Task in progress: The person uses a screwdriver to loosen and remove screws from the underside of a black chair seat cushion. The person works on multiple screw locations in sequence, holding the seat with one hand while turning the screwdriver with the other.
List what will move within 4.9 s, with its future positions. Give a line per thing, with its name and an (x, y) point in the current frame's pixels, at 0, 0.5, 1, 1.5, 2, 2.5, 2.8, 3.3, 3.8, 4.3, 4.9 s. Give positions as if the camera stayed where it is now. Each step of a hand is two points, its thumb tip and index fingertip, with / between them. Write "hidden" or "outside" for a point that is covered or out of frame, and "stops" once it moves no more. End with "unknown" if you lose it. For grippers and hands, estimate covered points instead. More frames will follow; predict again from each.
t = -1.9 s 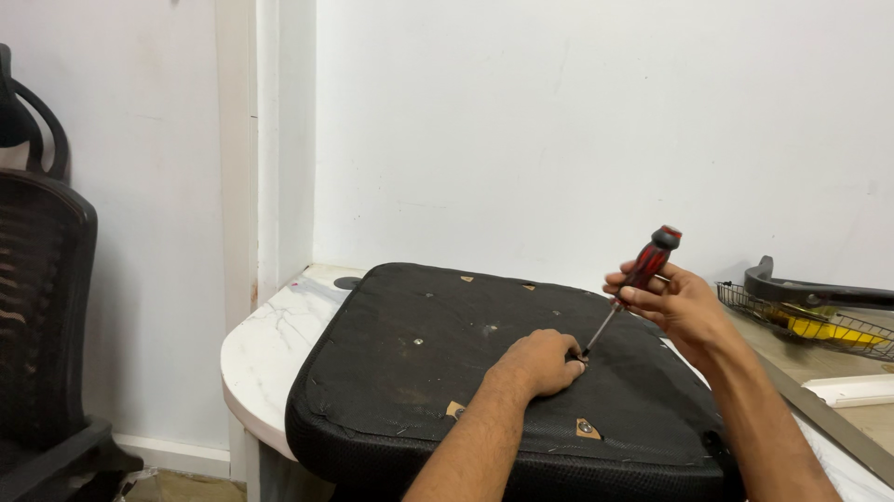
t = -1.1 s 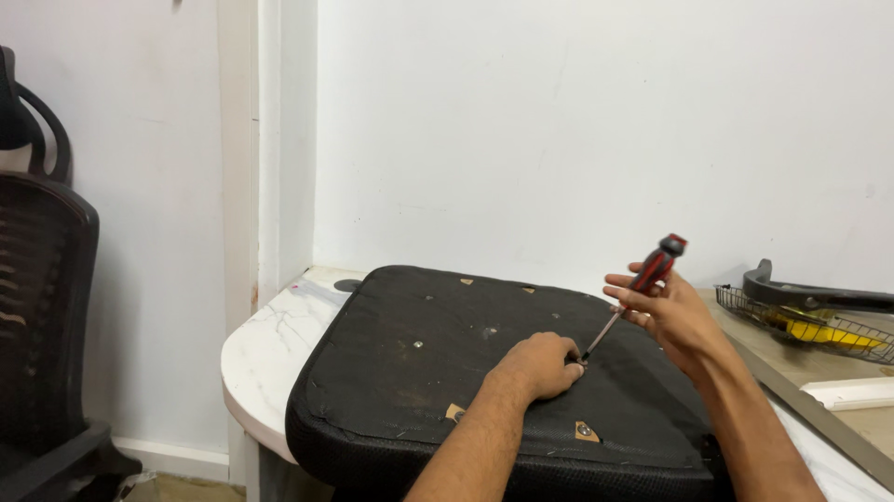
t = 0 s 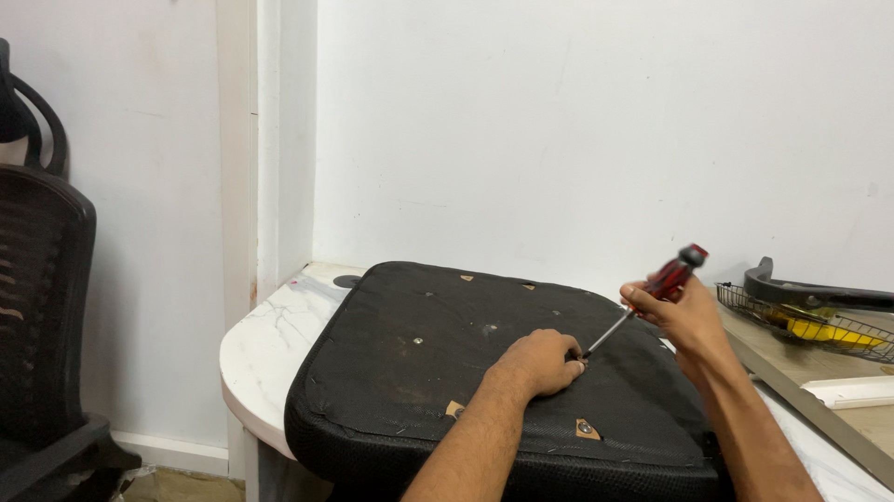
right hand: (631, 296)/(647, 282) (629, 298)/(636, 281) (630, 296)/(639, 274) (639, 297)/(656, 287) (636, 300)/(643, 284) (647, 300)/(647, 283) (640, 298)/(644, 284) (635, 298)/(643, 289) (650, 283)/(658, 272) (647, 280)/(662, 272) (631, 288)/(645, 278)

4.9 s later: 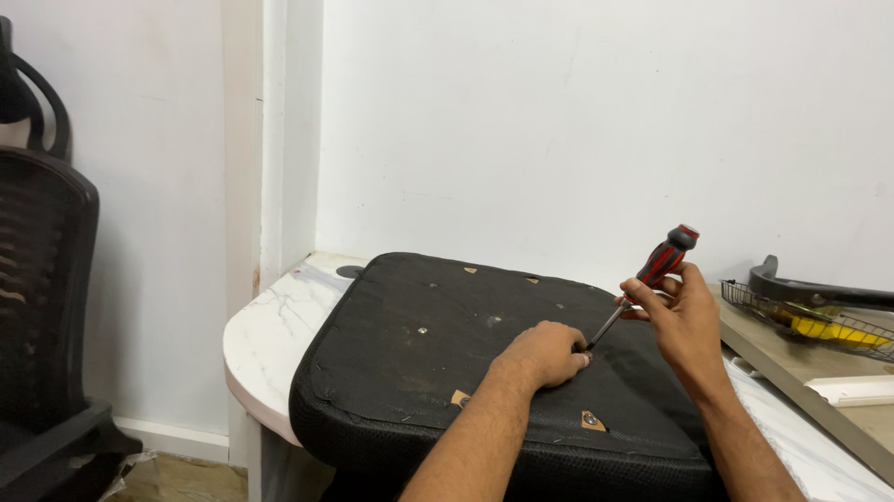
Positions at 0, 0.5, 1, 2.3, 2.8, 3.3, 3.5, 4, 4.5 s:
right hand: (636, 281)/(649, 271) (622, 281)/(639, 270) (625, 277)/(641, 265) (618, 285)/(616, 264) (630, 288)/(637, 283) (620, 287)/(627, 268) (612, 286)/(625, 272) (621, 284)/(617, 270) (627, 283)/(635, 277)

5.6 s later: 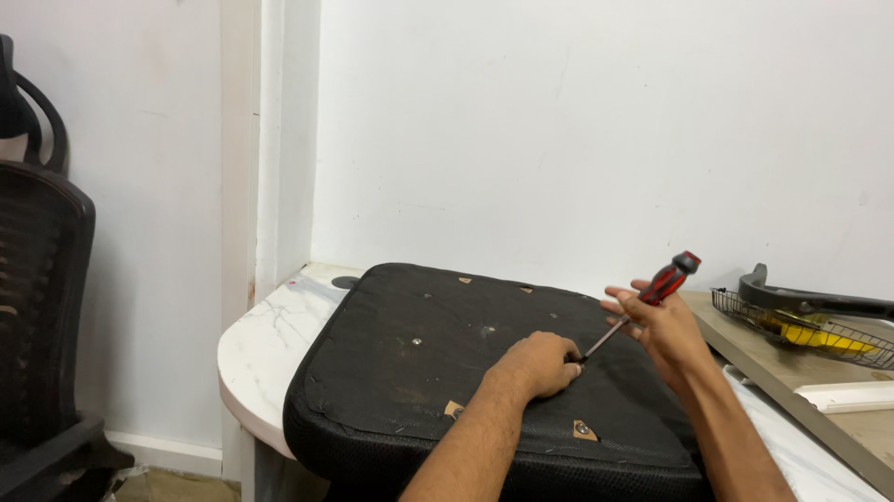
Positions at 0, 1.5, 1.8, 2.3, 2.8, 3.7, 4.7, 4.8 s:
red and black screwdriver: (644, 301) (642, 299) (650, 313) (647, 310) (629, 304) (636, 298) (652, 337) (650, 337)
left hand: (578, 372)/(577, 361) (577, 372)/(578, 363) (578, 373)/(579, 364) (579, 372)/(579, 362) (578, 373)/(566, 361) (581, 368)/(570, 364) (576, 422)/(576, 413) (579, 424)/(580, 417)
right hand: (622, 295)/(630, 281) (632, 286)/(642, 276) (651, 274)/(649, 278) (650, 257)/(651, 284) (613, 259)/(613, 282) (621, 264)/(615, 260) (656, 278)/(655, 313) (653, 278)/(653, 310)

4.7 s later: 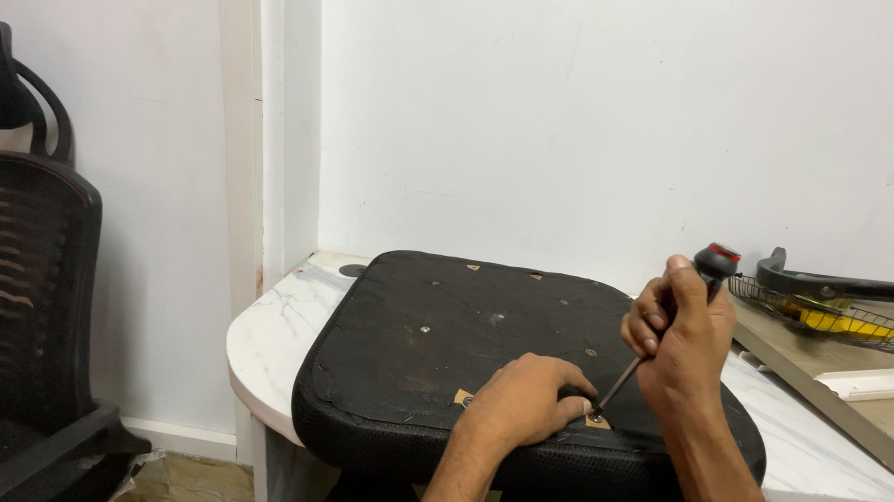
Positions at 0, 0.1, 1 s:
red and black screwdriver: (668, 323) (666, 323) (653, 308)
left hand: (587, 409)/(587, 400) (591, 412)/(592, 404) (607, 428)/(584, 417)
right hand: (673, 262)/(672, 298) (670, 262)/(669, 295) (669, 246)/(641, 275)

